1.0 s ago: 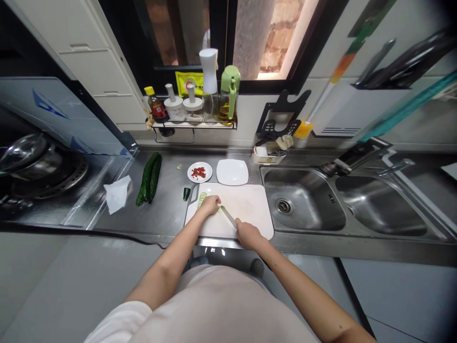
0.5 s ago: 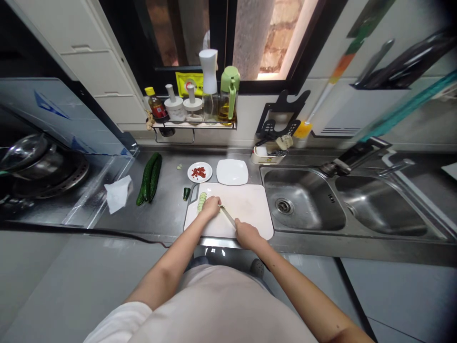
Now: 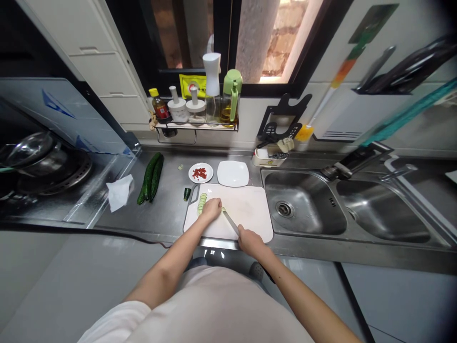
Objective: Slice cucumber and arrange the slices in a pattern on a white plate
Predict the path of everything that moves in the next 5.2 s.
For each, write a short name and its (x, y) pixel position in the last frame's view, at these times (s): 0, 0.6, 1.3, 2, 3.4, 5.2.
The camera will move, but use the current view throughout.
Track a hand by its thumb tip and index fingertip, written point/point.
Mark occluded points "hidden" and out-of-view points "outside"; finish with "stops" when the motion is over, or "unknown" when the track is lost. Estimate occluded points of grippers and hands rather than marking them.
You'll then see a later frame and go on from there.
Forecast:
kitchen knife with black handle: (233, 224) (231, 223) (230, 222) (260, 206) (259, 202) (260, 200)
small cucumber piece: (223, 209) (219, 209) (199, 214) (200, 214) hidden hidden
left hand: (218, 206)/(221, 207) (215, 209)/(217, 208) (196, 214)/(197, 213) (197, 214)/(197, 212) (214, 196)/(213, 192) unknown
right hand: (243, 237)/(239, 232) (242, 237)/(239, 232) (243, 237)/(240, 233) (259, 210)/(258, 212) (260, 210)/(265, 209) (248, 185)/(249, 181)

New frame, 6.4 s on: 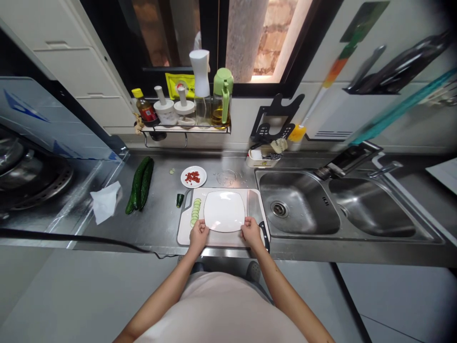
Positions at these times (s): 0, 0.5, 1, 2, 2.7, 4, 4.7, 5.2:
thin cucumber slices: hidden hidden (193, 222) (194, 221) (204, 219) (214, 217) (214, 212) (216, 209)
left hand: (207, 227)/(206, 223) (208, 228)/(206, 223) (209, 227)/(207, 224) (191, 225)/(190, 224) (204, 221)/(204, 221) (213, 214)/(214, 219) (216, 213)/(213, 208) (215, 211)/(217, 205)
right hand: (243, 226)/(244, 219) (243, 227)/(243, 220) (244, 227)/(243, 219) (238, 224)/(235, 219) (215, 223)/(211, 217) (217, 218)/(213, 219) (218, 214)/(216, 216) (218, 212)/(217, 214)

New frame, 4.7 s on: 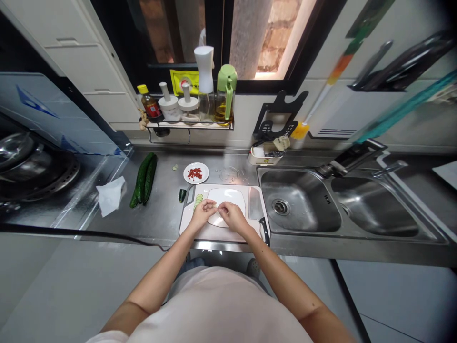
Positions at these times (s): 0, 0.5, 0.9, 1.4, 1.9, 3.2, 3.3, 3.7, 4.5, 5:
thin cucumber slices: (216, 207) (218, 204) (221, 201) (223, 198) (225, 194) stops
left hand: (218, 208)/(215, 203) (217, 206)/(219, 200) (219, 203)/(223, 197) (221, 198)/(223, 196) (223, 193)/(225, 193) (224, 190)/(226, 188) (224, 189)/(225, 189) (224, 189)/(225, 189) (223, 191)/(225, 188) (212, 188)/(213, 186)
right hand: (220, 209)/(218, 211) (220, 207)/(219, 209) (223, 204)/(222, 205) (224, 200)/(223, 202) (227, 197)/(225, 198) (227, 194)/(227, 192) (228, 194)/(227, 193) (226, 197)/(227, 197) (226, 197)/(225, 195) (228, 196)/(225, 194)

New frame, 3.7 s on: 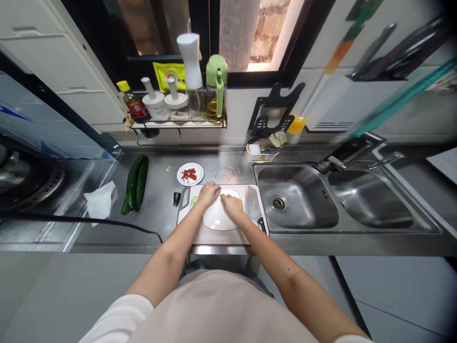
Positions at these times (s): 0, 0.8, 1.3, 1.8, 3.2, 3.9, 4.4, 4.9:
thin cucumber slices: hidden hidden hidden (193, 219) (200, 205) (215, 203) (216, 204) (220, 201)
left hand: (220, 190)/(221, 190) (219, 192)/(221, 189) (207, 190)/(209, 188) (190, 209)/(187, 211) (201, 203)/(198, 203) (217, 205)/(212, 202) (220, 205)/(215, 202) (210, 202)/(218, 213)
right hand: (222, 199)/(223, 198) (222, 198)/(222, 195) (224, 197)/(221, 194) (225, 198)/(221, 194) (217, 195)/(215, 189) (218, 202)/(215, 196) (217, 203)/(218, 204) (220, 200)/(222, 201)

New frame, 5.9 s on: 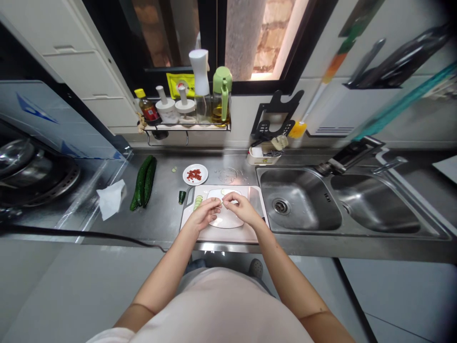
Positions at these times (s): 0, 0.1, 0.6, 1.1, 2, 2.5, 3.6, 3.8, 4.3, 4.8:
left hand: (221, 201)/(219, 202) (222, 203)/(219, 202) (224, 202)/(218, 200) (225, 198)/(219, 195) stops
right hand: (224, 202)/(225, 204) (224, 202)/(225, 204) (224, 202)/(225, 204) (226, 197)/(226, 198) (229, 192)/(226, 192) (228, 191)/(226, 192) (227, 193)/(226, 191) (228, 192)/(228, 191) stops

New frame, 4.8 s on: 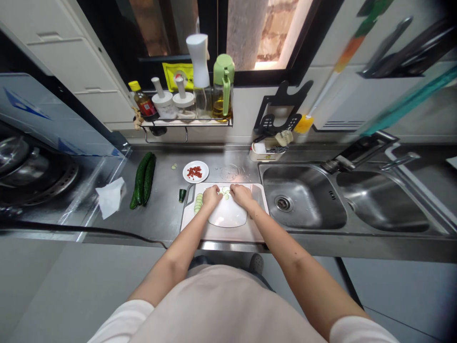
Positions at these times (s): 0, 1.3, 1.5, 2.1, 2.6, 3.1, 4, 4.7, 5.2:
left hand: (220, 194)/(220, 191) (223, 191)/(219, 191) (224, 192)/(219, 191) (225, 192)/(220, 191) (223, 192)/(220, 191) (223, 198)/(224, 197) (199, 213)/(195, 211) stops
right hand: (232, 191)/(231, 191) (232, 191)/(232, 191) (232, 191)/(232, 190) (232, 191)/(232, 190) (232, 190)/(232, 190) (229, 200)/(228, 200) (230, 221)/(228, 224) stops

